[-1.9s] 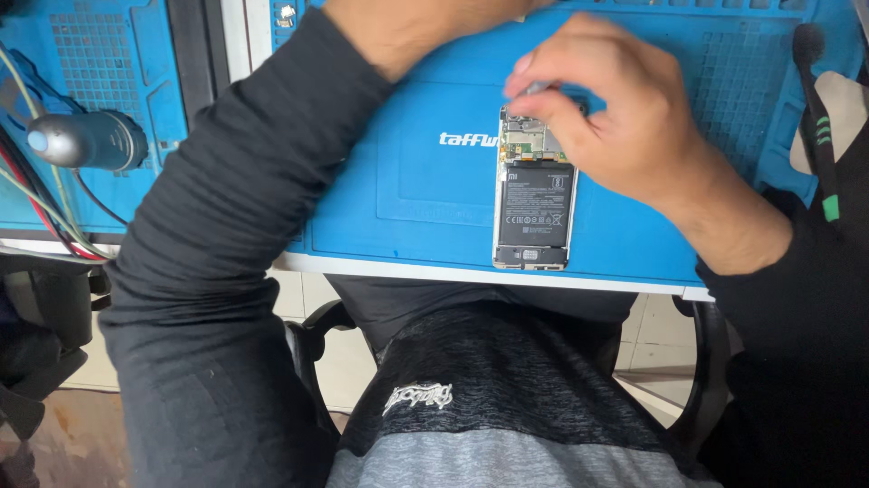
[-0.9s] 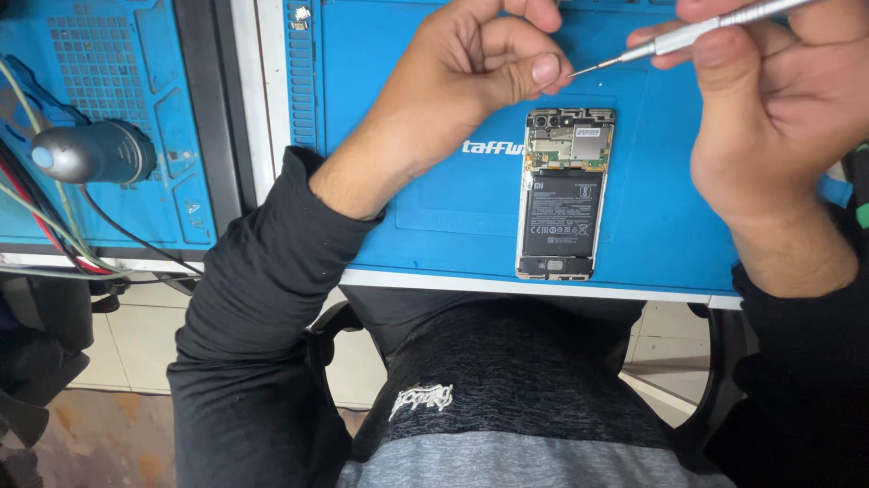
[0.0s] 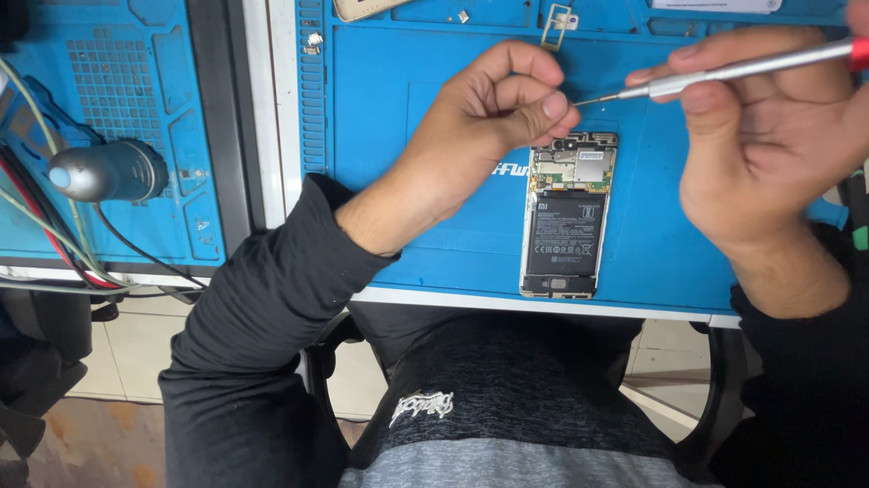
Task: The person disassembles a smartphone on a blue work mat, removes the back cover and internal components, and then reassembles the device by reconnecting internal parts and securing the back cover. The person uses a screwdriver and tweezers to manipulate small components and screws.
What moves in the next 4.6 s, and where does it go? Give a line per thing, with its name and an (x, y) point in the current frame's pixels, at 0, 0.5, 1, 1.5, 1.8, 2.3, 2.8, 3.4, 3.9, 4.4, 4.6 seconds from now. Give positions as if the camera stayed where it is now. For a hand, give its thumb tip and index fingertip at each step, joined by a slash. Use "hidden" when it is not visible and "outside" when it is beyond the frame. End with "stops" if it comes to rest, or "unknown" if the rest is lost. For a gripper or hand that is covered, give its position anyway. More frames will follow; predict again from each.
silver precision screwdriver with red cap: (733, 72) (723, 72) (693, 92) (628, 126) (651, 96) outside (586, 351) (696, 112) (718, 127) (724, 118) (716, 114)
tiny screw: (572, 104) (569, 109) hidden hidden hidden hidden hidden (563, 150) stops
left hand: (556, 103)/(559, 86) (553, 102)/(558, 84) (549, 85)/(559, 75) (514, 66)/(530, 54) (503, 145)/(511, 136) (491, 137)/(499, 122) (521, 144)/(535, 111) (551, 150)/(547, 116) (553, 149)/(550, 122) (554, 141)/(549, 114) (553, 144)/(555, 112)
right hand: (684, 80)/(809, 21) (682, 85)/(830, 4) (645, 100)/(757, 31) (601, 130)/(661, 84) (626, 115)/(708, 57) (624, 482)/(584, 466) (642, 400)/(578, 337) (649, 121)/(793, 69) (639, 135)/(786, 89) (650, 123)/(792, 86) (647, 122)/(773, 81)

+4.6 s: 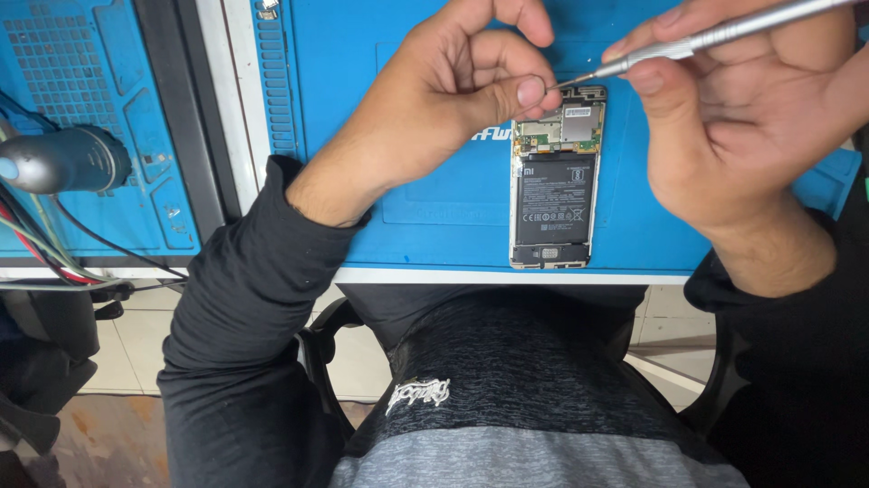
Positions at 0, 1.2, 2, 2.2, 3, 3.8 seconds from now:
silver precision screwdriver with red cap: (720, 35) (593, 59) (595, 81) (581, 86) (545, 99) (553, 97)
left hand: (539, 89)/(538, 52) (514, 97)/(535, 55) (496, 126)/(537, 66) (475, 93)/(517, 54) unknown
right hand: (643, 56)/outside (562, 86)/(616, 12) (555, 90)/(552, 96) (556, 94)/(554, 100) (536, 107)/(575, 64) (541, 101)/(567, 71)

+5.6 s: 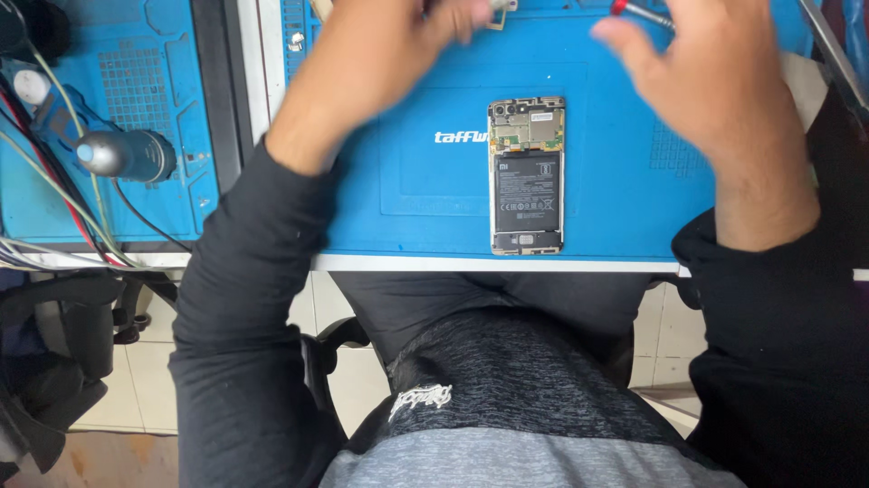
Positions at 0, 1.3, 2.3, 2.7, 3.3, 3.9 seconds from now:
silver precision screwdriver with red cap: (649, 15) (674, 17) stops
thin metal connector bracket: (502, 4) (556, 100) (522, 135) (519, 128) stops
left hand: (465, 20)/(472, 10) (485, 138)/(508, 127) (479, 118)/(491, 105) (480, 120)/(489, 108) (469, 144)/(490, 131) (468, 144)/(492, 131)
right hand: (611, 33)/(629, 2) (585, 108)/(592, 94) (554, 153)/(560, 142) (553, 149)/(555, 135) (547, 152)/(532, 132) (552, 154)/(529, 134)

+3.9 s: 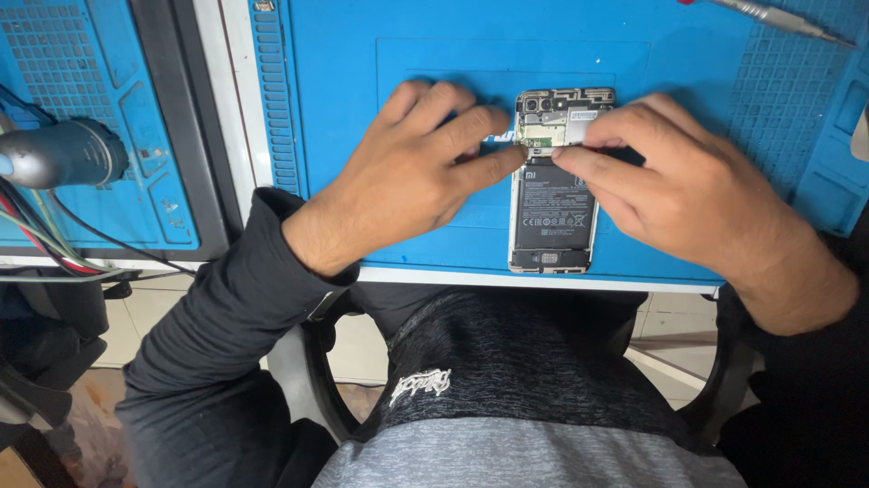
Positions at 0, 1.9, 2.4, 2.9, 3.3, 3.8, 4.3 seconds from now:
silver precision screwdriver with red cap: (766, 15) hidden hidden hidden (670, 41) (645, 58) (571, 106)
tiny screw: hidden hidden hidden hidden (562, 125) (548, 113) hidden

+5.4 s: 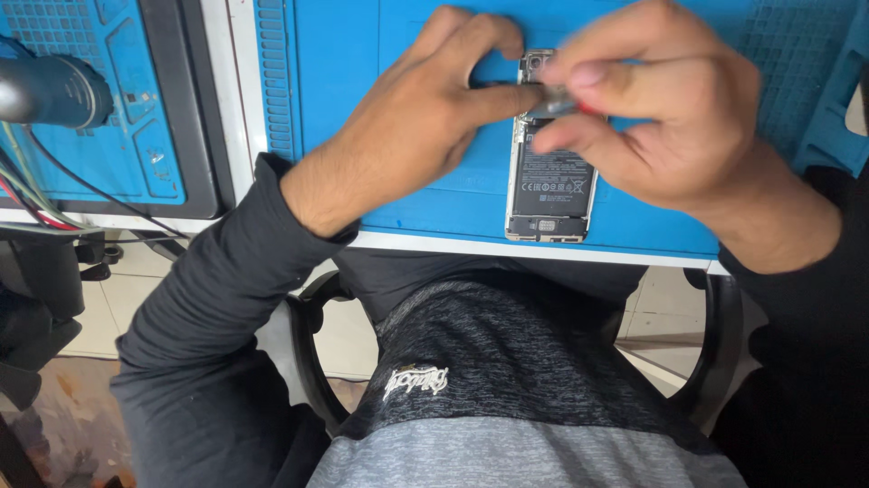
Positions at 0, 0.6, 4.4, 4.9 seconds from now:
silver precision screwdriver with red cap: (563, 104) (570, 106) outside outside
left hand: (478, 107)/(528, 100) (467, 107)/(496, 121) outside outside
right hand: (550, 116)/(588, 72) (539, 122)/(578, 84) outside outside

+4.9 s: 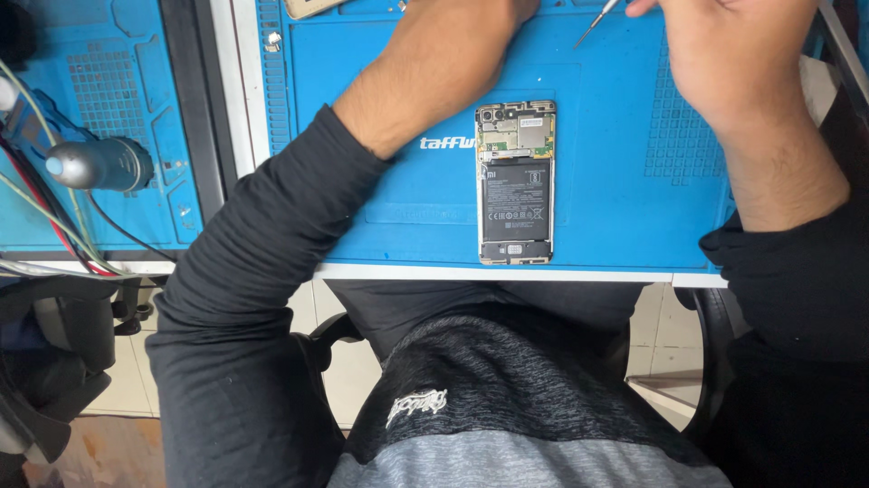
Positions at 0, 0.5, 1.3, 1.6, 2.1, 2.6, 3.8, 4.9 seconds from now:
silver precision screwdriver with red cap: (604, 12) (601, 12) (627, 32) (624, 30) (620, 32) (576, 61) (511, 137) (517, 132)
left hand: (507, 20)/(523, 8) (543, 3)/(531, 4) (515, 89)/(525, 105) (516, 86)/(529, 107) (522, 89)/(526, 92) (502, 142)/(512, 126) (480, 128)/(505, 119) (500, 147)/(510, 131)
right hand: outside/(644, 4) outside (619, 52)/outside (615, 47)/outside (613, 47)/outside (547, 89)/(613, 10) (512, 133)/(510, 110) (516, 121)/(513, 104)

